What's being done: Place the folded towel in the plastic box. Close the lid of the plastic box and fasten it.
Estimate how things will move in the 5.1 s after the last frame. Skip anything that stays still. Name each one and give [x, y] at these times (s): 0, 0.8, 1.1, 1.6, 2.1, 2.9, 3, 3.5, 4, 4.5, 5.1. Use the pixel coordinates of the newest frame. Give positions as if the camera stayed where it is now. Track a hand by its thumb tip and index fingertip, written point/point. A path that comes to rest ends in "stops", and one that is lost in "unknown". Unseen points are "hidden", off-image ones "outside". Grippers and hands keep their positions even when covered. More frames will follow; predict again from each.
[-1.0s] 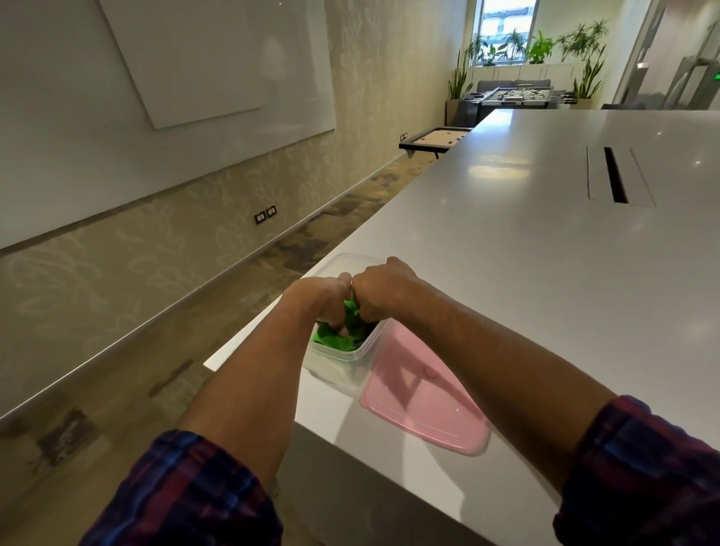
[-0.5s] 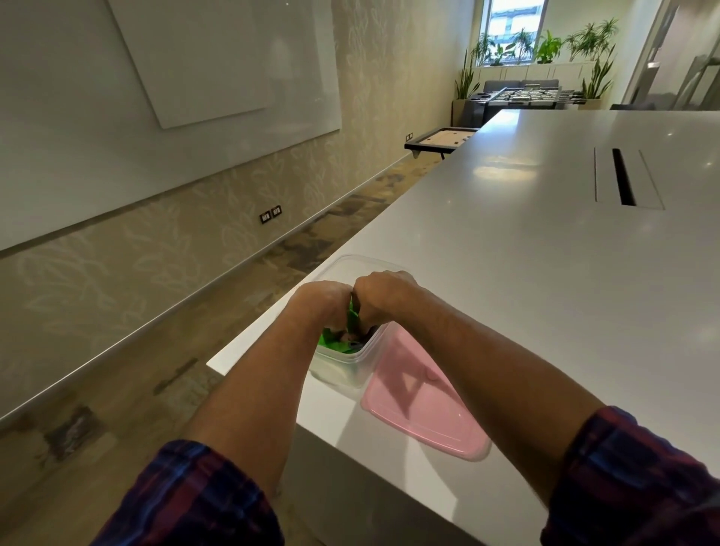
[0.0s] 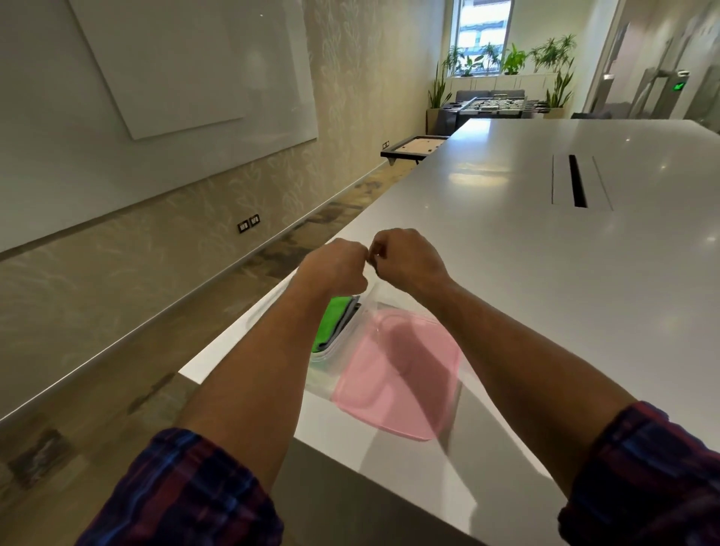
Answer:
pink plastic lid: [398, 373] [421, 375] [447, 353] [476, 261] [370, 254] [304, 294] [307, 297] [307, 304] [311, 306] stops
left hand: [349, 276]/[355, 272] [413, 322]/[429, 313] [430, 283]/[443, 278] [441, 188]/[439, 195] [348, 233]/[328, 241] [282, 268]/[278, 286] [289, 268]/[279, 289] [286, 272]/[277, 290] [281, 272]/[272, 292] [286, 272]/[270, 302] [300, 273]/[278, 303]
right hand: [372, 257]/[369, 258] [459, 322]/[458, 322] [473, 282]/[472, 282] [472, 234]/[475, 228] [391, 273]/[384, 256] [334, 323]/[326, 298] [336, 325]/[330, 300] [338, 339]/[329, 312] [333, 350]/[307, 326] [322, 353]/[294, 328] [337, 303]/[348, 273]

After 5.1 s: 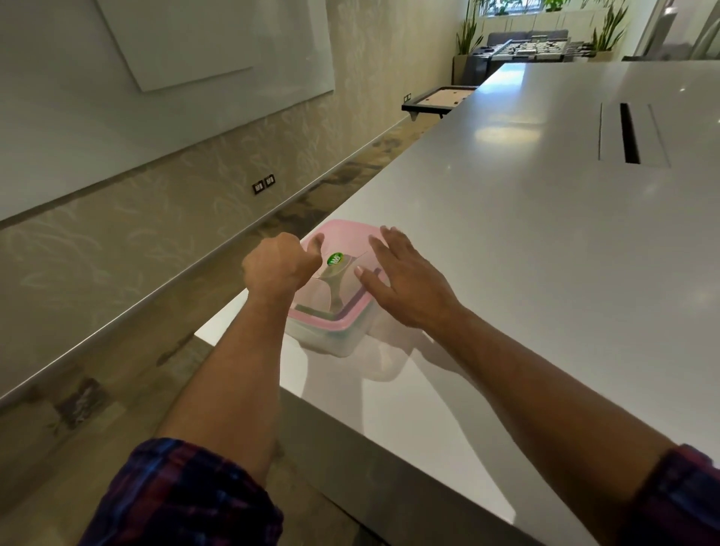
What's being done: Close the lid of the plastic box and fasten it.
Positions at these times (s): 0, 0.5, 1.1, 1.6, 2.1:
clear plastic box: [334, 306] [334, 306] [374, 293] [472, 247] [508, 228]
pink plastic lid: [334, 272] [335, 271] [378, 260] [482, 211] [516, 199]
left hand: [319, 235]/[296, 266] [303, 237]/[297, 260] [341, 230]/[335, 252] [428, 206]/[430, 209] [461, 210]/[478, 199]
right hand: [359, 267]/[371, 234] [365, 262]/[383, 229] [419, 250]/[429, 266] [527, 217]/[526, 235] [552, 225]/[549, 226]

